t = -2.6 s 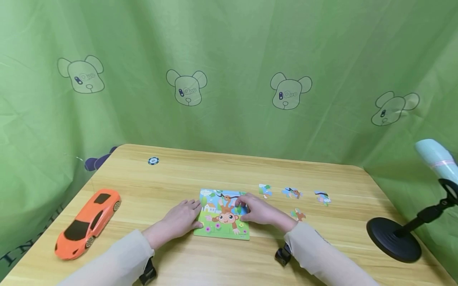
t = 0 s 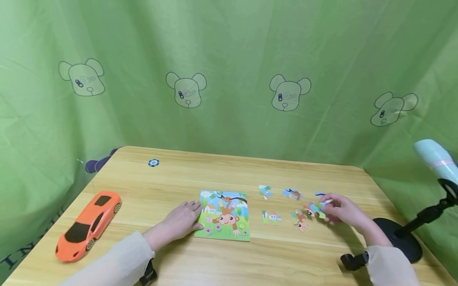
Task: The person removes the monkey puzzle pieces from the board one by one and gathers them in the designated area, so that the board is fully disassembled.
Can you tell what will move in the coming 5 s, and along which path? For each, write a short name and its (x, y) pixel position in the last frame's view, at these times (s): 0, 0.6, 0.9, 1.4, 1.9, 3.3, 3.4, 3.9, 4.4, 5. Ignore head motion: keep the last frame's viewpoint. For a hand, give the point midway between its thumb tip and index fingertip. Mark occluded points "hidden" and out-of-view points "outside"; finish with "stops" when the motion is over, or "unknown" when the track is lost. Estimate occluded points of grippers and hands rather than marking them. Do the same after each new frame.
puzzle piece with monkey eye and tree: (314, 211) (331, 221) stops
right hand: (329, 204) (344, 216) (346, 217) (339, 210) (305, 198) (222, 219) (221, 219) (219, 220) (221, 218) (222, 213)

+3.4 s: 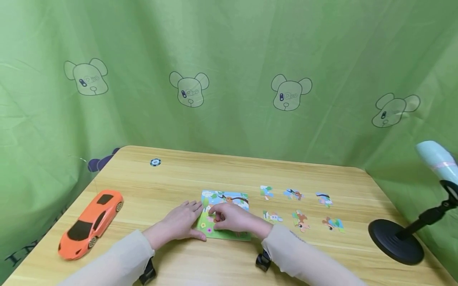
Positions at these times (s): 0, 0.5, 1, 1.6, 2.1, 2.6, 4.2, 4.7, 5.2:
corner puzzle piece with two flowers: (208, 226) (208, 226) (209, 226) (209, 223) (229, 223) (263, 237) (275, 256) stops
right hand: (223, 219) (221, 220) (222, 218) (224, 213) (245, 213) (275, 226) (273, 226) (248, 221) (241, 222)

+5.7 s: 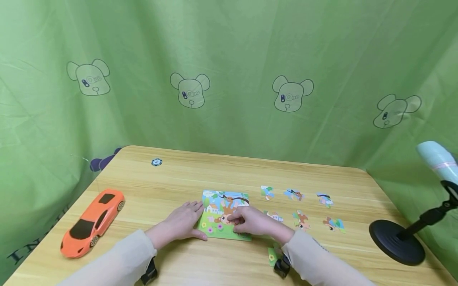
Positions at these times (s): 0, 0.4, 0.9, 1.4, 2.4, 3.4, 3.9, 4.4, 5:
edge puzzle piece with pink flower: (225, 228) (225, 228) (226, 227) (241, 222) (309, 254) (310, 260) stops
right hand: (241, 223) (242, 221) (241, 219) (258, 215) (323, 244) (309, 233) (266, 221) (252, 219) (251, 219)

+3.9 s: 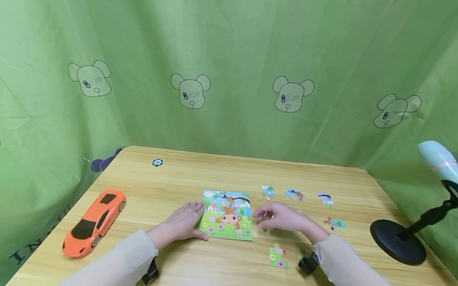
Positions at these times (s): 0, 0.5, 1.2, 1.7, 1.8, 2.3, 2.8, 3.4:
corner puzzle piece with monkey hand: (243, 230) (243, 230) (243, 228) (242, 226) (242, 225) (252, 217) (292, 214) hidden
right hand: (267, 221) (252, 219) (252, 219) (254, 216) (254, 215) (269, 210) (308, 209) unknown

